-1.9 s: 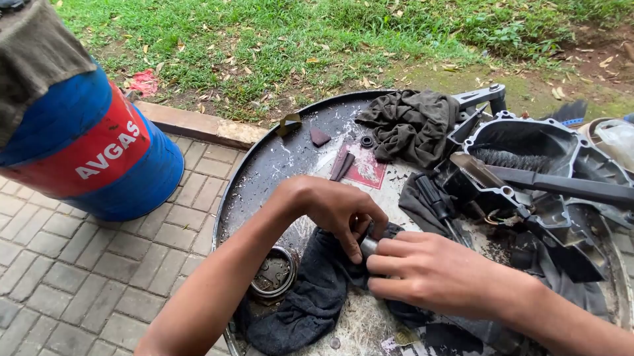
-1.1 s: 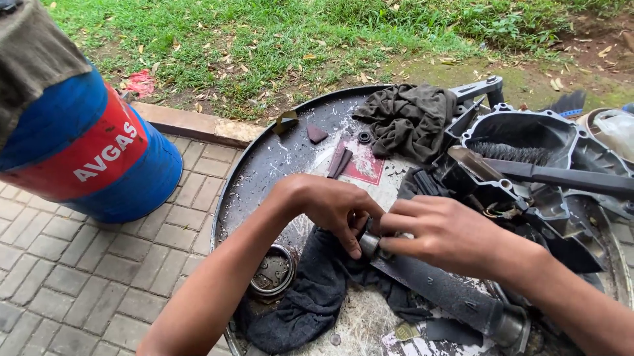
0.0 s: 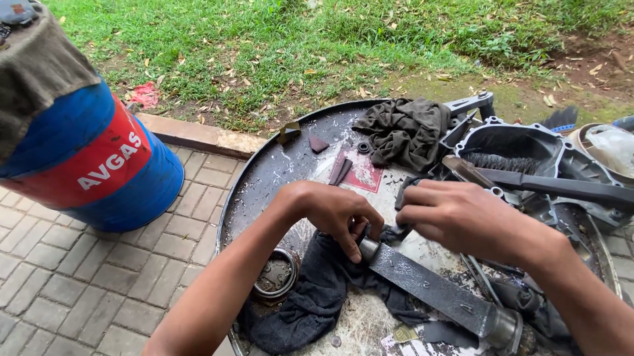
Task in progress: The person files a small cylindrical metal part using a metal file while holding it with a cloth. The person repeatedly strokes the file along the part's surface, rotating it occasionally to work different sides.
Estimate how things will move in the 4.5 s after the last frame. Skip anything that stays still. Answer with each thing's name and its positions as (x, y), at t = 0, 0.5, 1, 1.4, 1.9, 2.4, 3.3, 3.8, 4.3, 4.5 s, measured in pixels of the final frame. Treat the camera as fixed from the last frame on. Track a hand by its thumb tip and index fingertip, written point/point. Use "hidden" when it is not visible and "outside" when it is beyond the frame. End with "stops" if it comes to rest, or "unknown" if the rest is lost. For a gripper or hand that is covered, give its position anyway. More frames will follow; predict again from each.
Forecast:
folded dark sandpaper piece: (404, 229) (403, 248) (402, 240) (400, 260) (399, 238) (391, 259) (388, 255) (383, 254) (376, 278) (384, 254)
right hand: (406, 226)/(407, 224) (396, 268)/(392, 241) (390, 251)/(393, 252) (382, 269)/(402, 276) (385, 249)/(395, 249) (374, 275)/(382, 235) (390, 263)/(380, 256) (390, 252)/(388, 246) (384, 276)/(385, 273) (392, 251)/(387, 251)

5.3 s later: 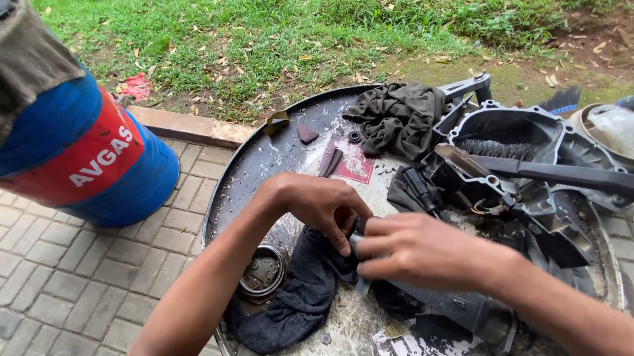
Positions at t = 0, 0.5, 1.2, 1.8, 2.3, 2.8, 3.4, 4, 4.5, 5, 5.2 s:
folded dark sandpaper piece: (364, 281) (367, 267) (363, 279) (372, 261) (374, 250) (366, 268) (366, 277) (368, 273) (364, 273) (391, 227) (398, 235)
left hand: (346, 259)/(352, 239) (348, 257)/(362, 242) (348, 257)/(359, 245) (349, 255)/(362, 243) (350, 255)/(365, 242) (350, 255)/(367, 239) (349, 253)/(370, 241) (349, 256)/(370, 245) (349, 255)/(367, 240) (349, 254)/(364, 238) (348, 254)/(360, 237)
right hand: (374, 275)/(362, 275) (379, 250)/(372, 257) (364, 267)/(362, 271) (374, 249)/(386, 255) (380, 238)/(375, 239) (374, 255)/(371, 265) (371, 269)/(370, 268) (369, 262)/(381, 264) (375, 262)/(374, 263) (395, 227)/(388, 220) (406, 244)/(398, 231)

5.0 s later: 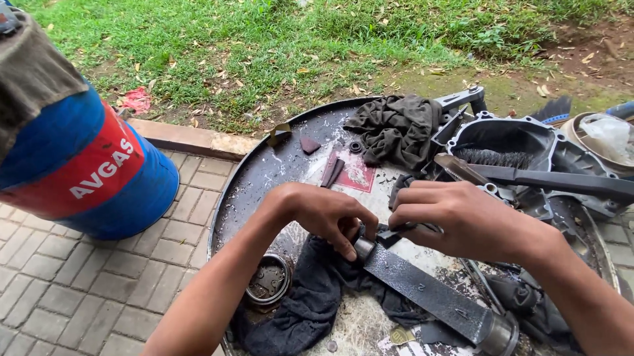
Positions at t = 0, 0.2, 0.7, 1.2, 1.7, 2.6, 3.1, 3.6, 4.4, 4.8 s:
folded dark sandpaper piece: (394, 233) (400, 241) (405, 246) (398, 248) (408, 261) (413, 261) (400, 258) (416, 265) (405, 264) (406, 258)
right hand: (398, 234)/(391, 227) (408, 250)/(401, 238) (398, 257)/(394, 248) (390, 252)/(382, 245) (389, 253)/(381, 250) (396, 263)/(385, 252) (378, 254)/(364, 234) (394, 254)/(387, 252) (389, 258)/(383, 254) (388, 254)/(383, 252)

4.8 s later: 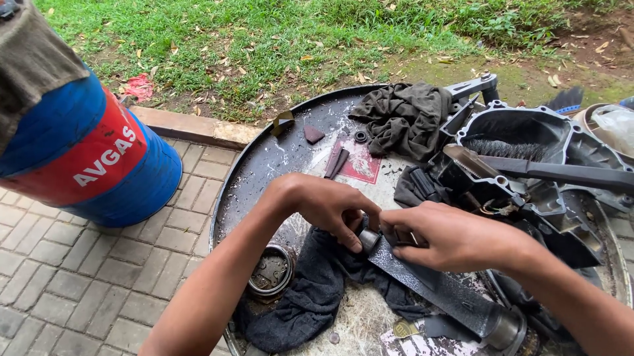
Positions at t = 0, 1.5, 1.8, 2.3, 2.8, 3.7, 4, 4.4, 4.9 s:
folded dark sandpaper piece: (410, 251) (411, 249) (410, 238) (399, 229) (400, 229) (414, 239) (413, 243) (403, 235) (424, 250)
right hand: (392, 247)/(387, 245) (392, 238)/(387, 248) (390, 243)/(392, 242) (383, 230)/(369, 229) (384, 234)/(375, 237) (398, 257)/(399, 249) (396, 250)/(393, 250) (393, 252)/(405, 250) (412, 274)/(433, 264)

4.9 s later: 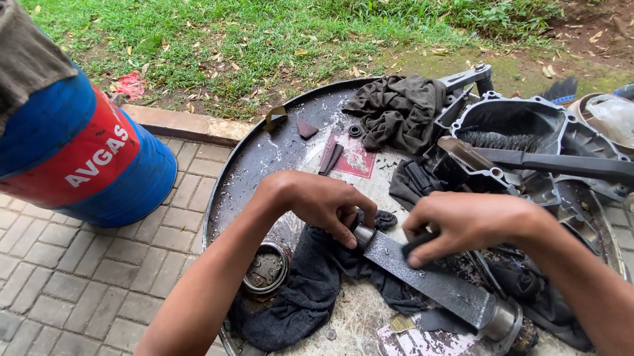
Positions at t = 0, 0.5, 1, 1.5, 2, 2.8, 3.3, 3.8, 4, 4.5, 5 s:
folded dark sandpaper piece: (420, 243) (424, 240) (403, 226) (407, 253) (417, 240) (394, 227) (390, 236) (383, 238) (378, 252) (373, 254) (383, 235)
right hand: (409, 268)/(429, 258) (411, 261)/(435, 260) (383, 235)/(394, 242) (395, 272)/(393, 253) (402, 263)/(416, 258) (377, 235)/(375, 231) (368, 243)/(371, 236) (388, 250)/(377, 237) (390, 251)/(371, 245) (385, 248)/(373, 243) (385, 230)/(388, 227)

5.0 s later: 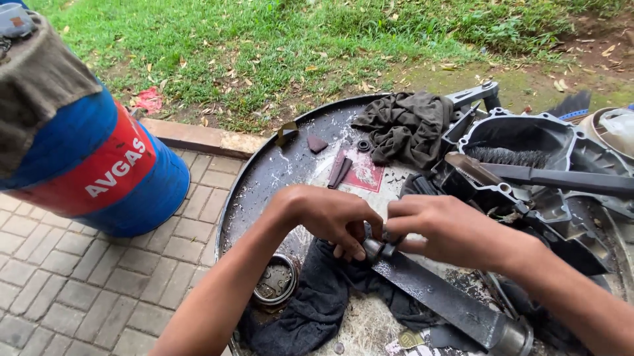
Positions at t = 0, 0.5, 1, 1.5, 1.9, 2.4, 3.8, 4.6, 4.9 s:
folded dark sandpaper piece: (389, 248) (375, 277) (377, 278) (390, 249) (374, 281) (392, 246) (422, 263) (412, 263) (419, 267)
right hand: (392, 243)/(395, 240) (380, 271)/(380, 273) (379, 274)/(398, 267) (389, 252)/(394, 249) (378, 274)/(382, 275) (393, 251)/(383, 242) (414, 275)/(418, 263) (406, 276)/(412, 266) (409, 281)/(423, 270)

